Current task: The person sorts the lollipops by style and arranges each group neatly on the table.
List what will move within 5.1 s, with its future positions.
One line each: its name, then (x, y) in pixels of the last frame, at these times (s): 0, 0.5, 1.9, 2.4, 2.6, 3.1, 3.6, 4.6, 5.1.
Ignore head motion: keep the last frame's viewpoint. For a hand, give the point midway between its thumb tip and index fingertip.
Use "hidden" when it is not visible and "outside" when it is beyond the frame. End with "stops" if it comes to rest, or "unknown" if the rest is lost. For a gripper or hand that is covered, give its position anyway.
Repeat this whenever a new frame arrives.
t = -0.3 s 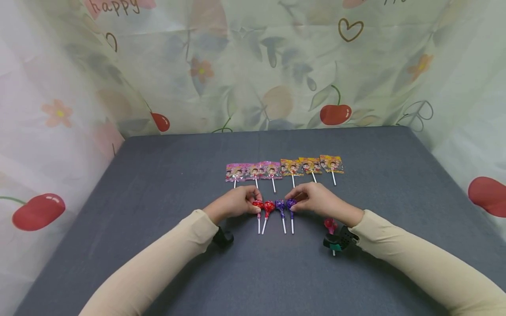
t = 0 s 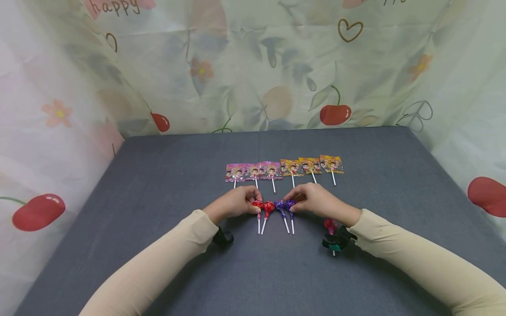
pink round lollipop: (330, 229) (330, 229) (330, 229) (329, 229) (329, 228) (321, 205) (308, 200) (301, 209) (302, 208)
right hand: (287, 203) (286, 203) (316, 207) (321, 221) (321, 222) (316, 200) (304, 194) (296, 203) (295, 202)

